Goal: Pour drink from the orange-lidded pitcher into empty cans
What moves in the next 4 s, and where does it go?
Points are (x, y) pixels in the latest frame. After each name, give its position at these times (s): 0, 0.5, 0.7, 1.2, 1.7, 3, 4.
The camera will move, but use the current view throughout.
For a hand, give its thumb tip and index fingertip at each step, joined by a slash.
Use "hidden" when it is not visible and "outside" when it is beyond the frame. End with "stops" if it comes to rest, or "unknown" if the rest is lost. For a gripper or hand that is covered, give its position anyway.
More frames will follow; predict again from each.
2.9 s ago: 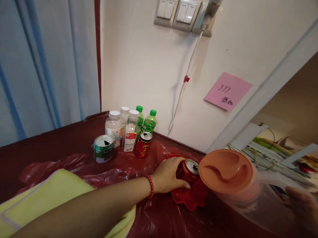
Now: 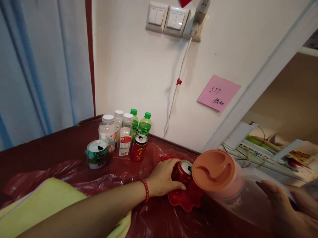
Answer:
clear pitcher with orange lid: hidden (226, 187) (226, 183) (234, 178) (224, 174) (218, 175) (250, 188)
red drink can: (183, 173) (181, 172) (182, 171) (183, 171) (183, 168) (183, 169) (233, 189)
left hand: (186, 193)/(183, 163) (185, 188)/(184, 162) (184, 185)/(184, 161) (186, 181)/(184, 159) (188, 176)/(183, 157) (186, 176)/(180, 155) (175, 113)/(175, 107)

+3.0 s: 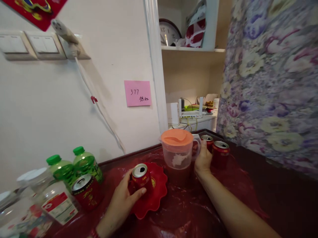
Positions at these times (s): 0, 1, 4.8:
red drink can: (142, 180) (241, 166) (241, 166)
left hand: (145, 185)/(137, 168) (19, 177)/(46, 157) outside
right hand: (205, 141)/(195, 148) (187, 142)/(188, 142) unknown

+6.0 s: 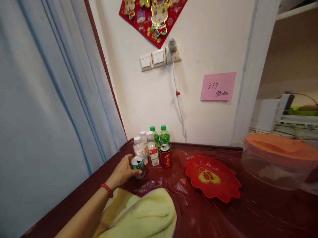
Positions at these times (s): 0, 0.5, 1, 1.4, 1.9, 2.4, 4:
clear pitcher with orange lid: (278, 167) (278, 167) (278, 167) (278, 167) (273, 162) (270, 162) (258, 168)
green drink can: (138, 167) (137, 168) (177, 155) (200, 159) (201, 163) (201, 165) (207, 165)
left hand: (140, 170)/(134, 156) (140, 169)/(134, 159) (182, 158)/(172, 145) (204, 160)/(195, 151) (204, 170)/(199, 154) (202, 171)/(199, 157) (213, 176)/(204, 159)

